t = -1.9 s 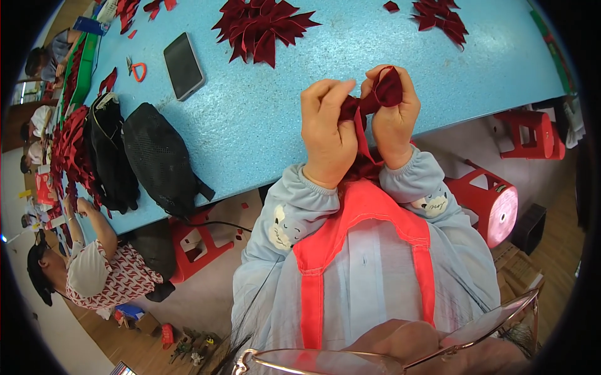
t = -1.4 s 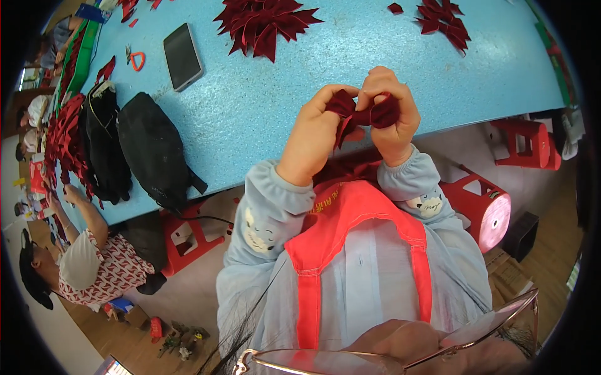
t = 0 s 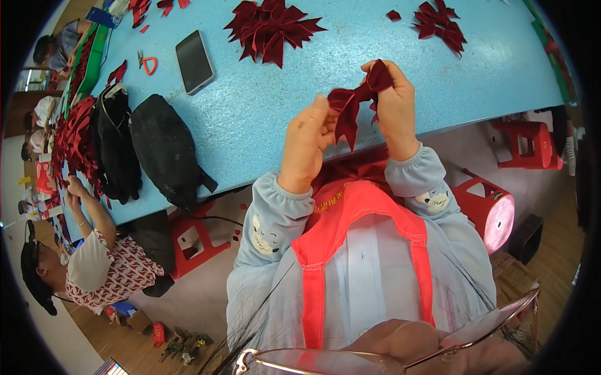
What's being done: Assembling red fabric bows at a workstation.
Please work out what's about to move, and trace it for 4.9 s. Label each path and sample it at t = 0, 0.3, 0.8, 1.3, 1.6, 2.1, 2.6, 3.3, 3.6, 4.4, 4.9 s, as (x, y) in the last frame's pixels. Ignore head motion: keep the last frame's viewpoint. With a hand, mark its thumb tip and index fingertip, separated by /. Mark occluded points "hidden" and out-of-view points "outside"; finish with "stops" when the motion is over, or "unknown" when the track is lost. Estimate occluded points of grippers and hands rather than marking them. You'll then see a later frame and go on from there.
dark red velvet bow: (362, 95) (361, 92) (361, 101) (343, 96) (350, 99) (347, 101) (343, 109) (345, 100) (339, 98) (334, 92) (333, 92)
left hand: (320, 100)/(331, 102) (337, 98)/(353, 112) (342, 105)/(350, 96) (323, 98)/(325, 75) (313, 105)/(331, 80) (326, 99)/(332, 87) (338, 108)/(333, 91) (323, 94)/(311, 80) (328, 101)/(333, 97) (301, 83)/(315, 85) (341, 92)/(330, 80)
right hand: (374, 69)/(366, 70) (378, 64)/(368, 65) (381, 72)/(368, 72) (360, 76)/(349, 75) (364, 81)/(352, 77) (363, 92)/(350, 62) (353, 118)/(350, 104) (358, 112)/(359, 94) (351, 108)/(348, 85) (352, 92)/(346, 78) (364, 94)/(358, 84)

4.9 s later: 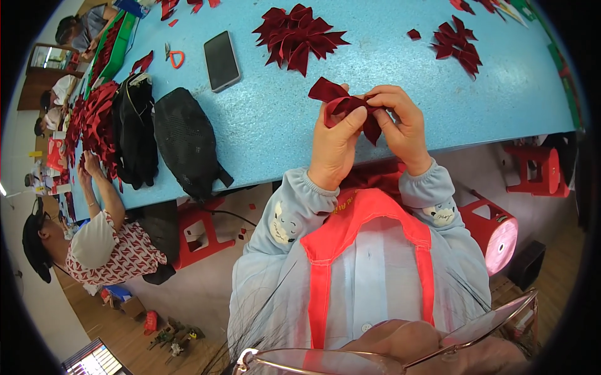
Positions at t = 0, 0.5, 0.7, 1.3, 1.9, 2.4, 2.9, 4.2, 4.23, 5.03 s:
dark red velvet bow: (351, 105) (354, 106) (356, 107) (359, 113) (352, 107) (351, 111) (354, 112) (352, 108) (354, 109) (372, 110)
left hand: (359, 106)/(349, 93) (361, 110)/(354, 97) (360, 111)/(356, 99) (366, 120)/(362, 109) (359, 112)/(354, 98) (361, 117)/(353, 101) (364, 119)/(358, 105) (354, 116)/(350, 103) (356, 116)/(351, 104) (355, 123)/(356, 115)
right hand: (380, 109)/(375, 100) (380, 111)/(383, 103) (382, 112)/(387, 103) (385, 112)/(388, 103) (382, 108)/(386, 102) (384, 109)/(373, 100) (389, 104)/(377, 99) (395, 103)/(380, 98) (395, 103)/(381, 97) (391, 102)/(389, 97)

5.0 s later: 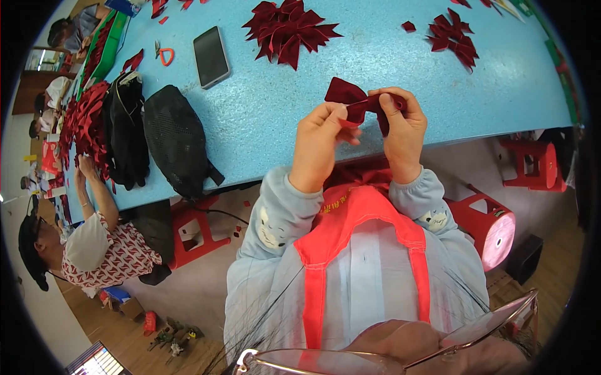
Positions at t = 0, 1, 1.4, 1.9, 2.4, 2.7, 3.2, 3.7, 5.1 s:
dark red velvet bow: (366, 103) (357, 97) (369, 88) (371, 81) (377, 76) (372, 70) (377, 71) (382, 74) (376, 72)
left hand: (348, 116)/(349, 109) (357, 94)/(355, 87) (364, 79)/(360, 74) (366, 64)/(364, 64) (369, 60)/(366, 61) (364, 59)/(362, 61) (366, 58)/(363, 56) (375, 62)/(374, 59) (360, 73)/(363, 73)
right hand: (386, 95)/(383, 89) (367, 99)/(364, 73) (379, 94)/(378, 70) (384, 86)/(383, 74) (388, 75)/(389, 72) (385, 73)/(385, 69) (382, 76)/(382, 76) (386, 78)/(382, 74) (384, 80)/(379, 73)

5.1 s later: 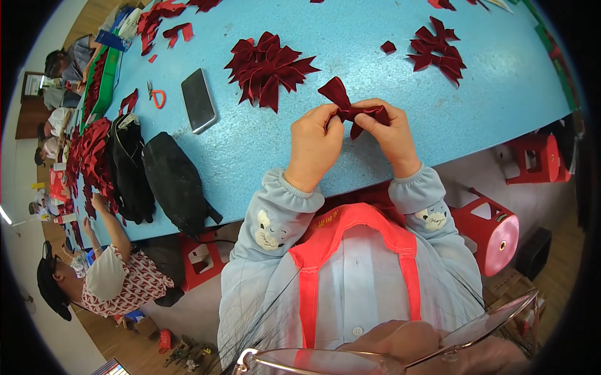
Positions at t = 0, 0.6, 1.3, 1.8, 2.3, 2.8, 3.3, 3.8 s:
dark red velvet bow: (350, 112) (362, 101) (377, 104) (374, 105) (368, 108) (382, 105) (383, 108) (374, 101)
left hand: (334, 114)/(339, 113) (345, 110)/(351, 106) (339, 107)/(338, 100) (367, 105)/(366, 104) (360, 108)/(354, 109) (375, 103)/(375, 96) (372, 108)/(375, 104) (363, 101)/(366, 93)
right hand: (359, 118)/(354, 110) (375, 106)/(369, 97) (415, 105)/(416, 95) (383, 105)/(382, 97) (383, 109)/(383, 100) (391, 101)/(389, 94) (391, 100)/(388, 97) (391, 94)/(391, 87)

